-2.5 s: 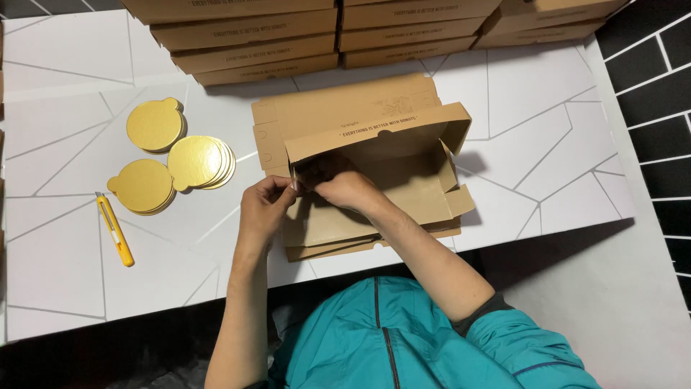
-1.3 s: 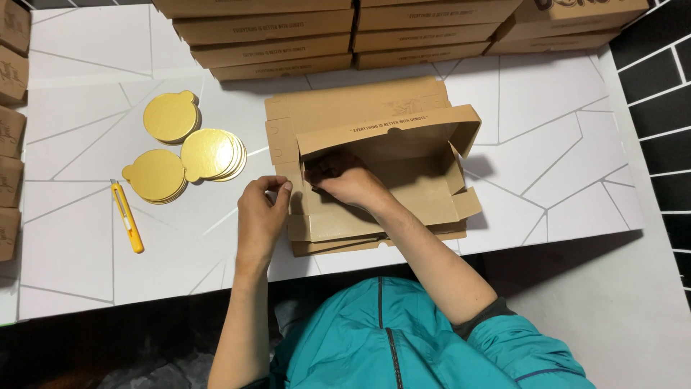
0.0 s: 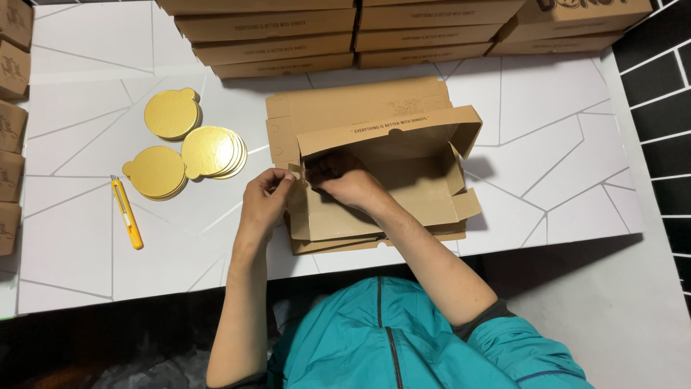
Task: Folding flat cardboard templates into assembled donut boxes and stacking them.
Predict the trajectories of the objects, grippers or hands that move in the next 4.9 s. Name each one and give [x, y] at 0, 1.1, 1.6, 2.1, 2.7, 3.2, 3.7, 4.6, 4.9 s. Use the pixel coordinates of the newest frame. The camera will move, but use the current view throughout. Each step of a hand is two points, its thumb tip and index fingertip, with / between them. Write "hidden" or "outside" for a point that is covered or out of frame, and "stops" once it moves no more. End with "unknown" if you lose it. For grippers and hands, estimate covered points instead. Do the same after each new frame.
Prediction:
folded cardboard donut box: [387, 175] [386, 177] [385, 178] [388, 174] [387, 174] [377, 181] [368, 181] [371, 187] [370, 179]
left hand: [289, 175]/[293, 177] [301, 180]/[302, 179] [302, 182]/[301, 176] [307, 184]/[306, 175] [300, 185]/[293, 173] [440, 226]/[429, 209] [452, 224]/[443, 218] [461, 199]/[443, 196] [456, 202]/[443, 192]
right hand: [297, 187]/[308, 180] [312, 176]/[308, 170] [306, 183]/[322, 193] [315, 197]/[312, 204] [356, 196]/[345, 186] [457, 182]/[460, 177] [454, 180]/[454, 175] [455, 191]/[451, 189] [458, 192]/[459, 185]

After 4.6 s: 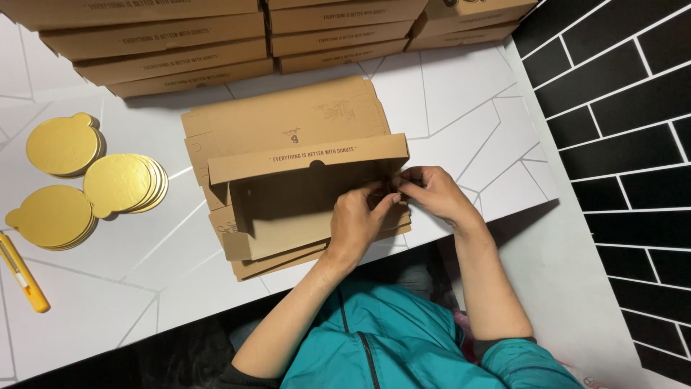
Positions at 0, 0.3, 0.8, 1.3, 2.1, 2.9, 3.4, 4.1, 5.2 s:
folded cardboard donut box: [311, 194] [309, 187] [310, 187] [313, 190] [310, 191] [306, 196] [306, 188] [305, 179] [313, 178]
left hand: [400, 194]/[384, 194] [396, 197]/[383, 189] [393, 202]/[382, 189] [392, 200]/[386, 190] [394, 204]/[386, 205] [390, 187]/[380, 189] [387, 185]/[378, 179] [388, 182]/[383, 177] [228, 225]/[230, 226]
right hand: [394, 187]/[390, 185] [396, 188]/[397, 181] [396, 195]/[394, 190] [395, 193]/[389, 193] [397, 195]/[394, 194] [391, 176]/[388, 179] [392, 176]/[385, 184] [389, 174]/[385, 174] [296, 233]/[290, 218]

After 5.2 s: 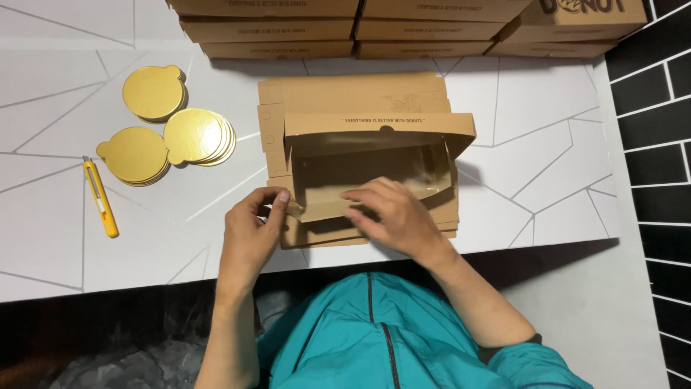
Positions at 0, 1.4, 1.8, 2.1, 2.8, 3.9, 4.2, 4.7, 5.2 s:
folded cardboard donut box: [375, 164] [382, 181] [381, 180] [380, 182] [381, 184] [383, 183] [384, 184] [385, 179] [385, 178]
left hand: [289, 193]/[288, 195] [300, 197]/[296, 193] [296, 190]/[296, 193] [294, 189]/[295, 194] [300, 191]/[298, 201] [296, 181]/[295, 180] [295, 181]/[298, 187] [290, 185]/[298, 196] [290, 184]/[298, 197]
right hand: [347, 214]/[344, 199] [305, 195]/[303, 187] [304, 191]/[303, 187] [308, 201]/[307, 189] [297, 193]/[308, 193] [285, 208]/[311, 212] [305, 195]/[334, 212] stops

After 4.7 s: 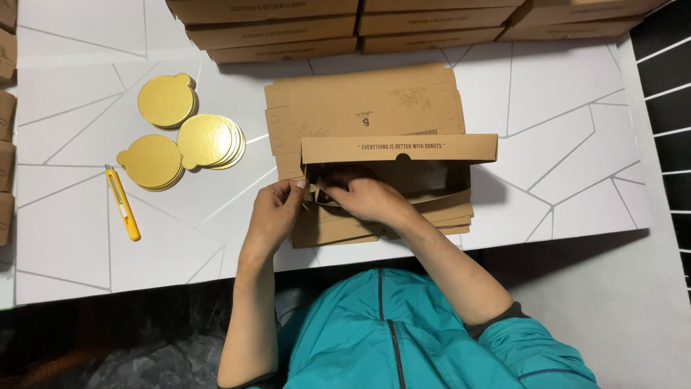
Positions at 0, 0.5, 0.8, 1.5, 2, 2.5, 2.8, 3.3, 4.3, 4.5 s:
folded cardboard donut box: [394, 175] [394, 174] [394, 174] [402, 178] [399, 175] [397, 175] [395, 172] [395, 163] [384, 155] [387, 158]
left hand: [301, 184]/[309, 195] [300, 183]/[309, 195] [305, 186]/[311, 196] [308, 190]/[309, 191] [307, 187]/[310, 189] [307, 182]/[314, 186] [314, 187]/[310, 177] [308, 185]/[311, 183] [290, 165]/[294, 131] [291, 173]/[305, 133]
right hand: [309, 191]/[340, 210] [315, 191]/[341, 209] [309, 192]/[337, 210] [315, 194]/[341, 206] [300, 189]/[337, 206] [316, 192]/[342, 205] [310, 188]/[323, 195] [330, 189]/[323, 186] [459, 154]/[461, 110] [462, 161]/[459, 121]

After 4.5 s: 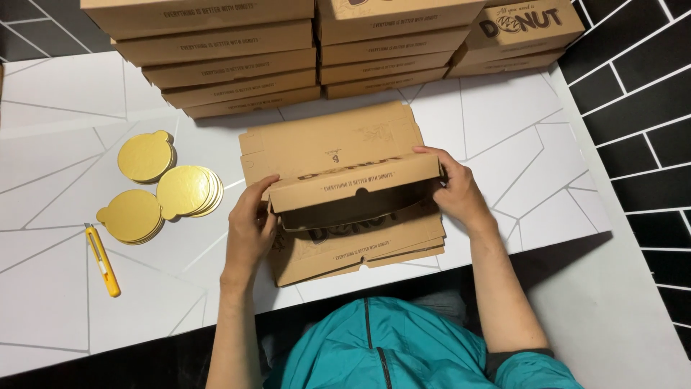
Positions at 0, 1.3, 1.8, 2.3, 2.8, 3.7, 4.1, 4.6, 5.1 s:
left hand: [266, 213]/[277, 175] [289, 232]/[290, 197] [277, 234]/[286, 206] [283, 239]/[289, 207] [278, 230]/[287, 196] [297, 223]/[285, 204] [311, 215]/[304, 204] [309, 221]/[296, 188] [341, 212]/[333, 178]
right hand: [426, 186]/[417, 151] [422, 208]/[422, 177] [416, 208]/[421, 177] [415, 207]/[420, 176] [419, 202]/[424, 170] [413, 206]/[418, 179] [397, 196]/[407, 176] [377, 208]/[377, 174] [349, 210]/[342, 179]

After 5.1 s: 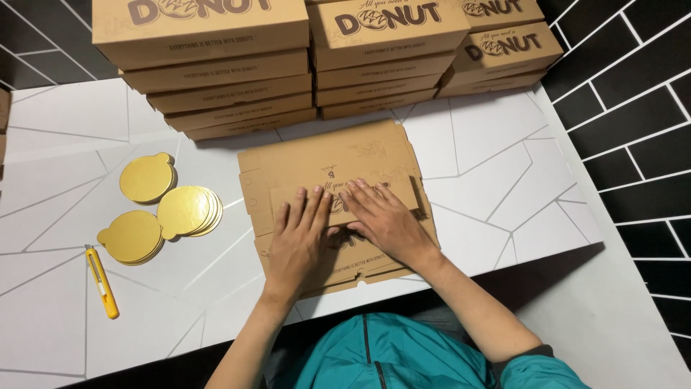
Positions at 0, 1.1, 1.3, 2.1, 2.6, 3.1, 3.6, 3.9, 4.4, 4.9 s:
folded cardboard donut box: [343, 202] [387, 103] outside outside outside outside hidden hidden hidden hidden
flat cardboard donut box template: [327, 158] [327, 158] [327, 158] [327, 158] [327, 158] [327, 158] [327, 158] [341, 208] stops
left hand: [338, 229]/[330, 196] [305, 158]/[272, 123] [295, 153]/[279, 125] [312, 223]/[299, 198] [311, 223]/[299, 198] [305, 222]/[300, 204] [318, 289]/[304, 249] [324, 298]/[307, 252] [320, 295]/[307, 257] [281, 286]/[299, 263]
right hand: [347, 227]/[339, 197] [484, 107]/[484, 89] [523, 9]/outside outside [347, 7]/outside [366, 49]/[362, 12] [395, 276]/[387, 220] [395, 273]/[388, 221] [395, 276]/[391, 239] [407, 267]/[408, 245]

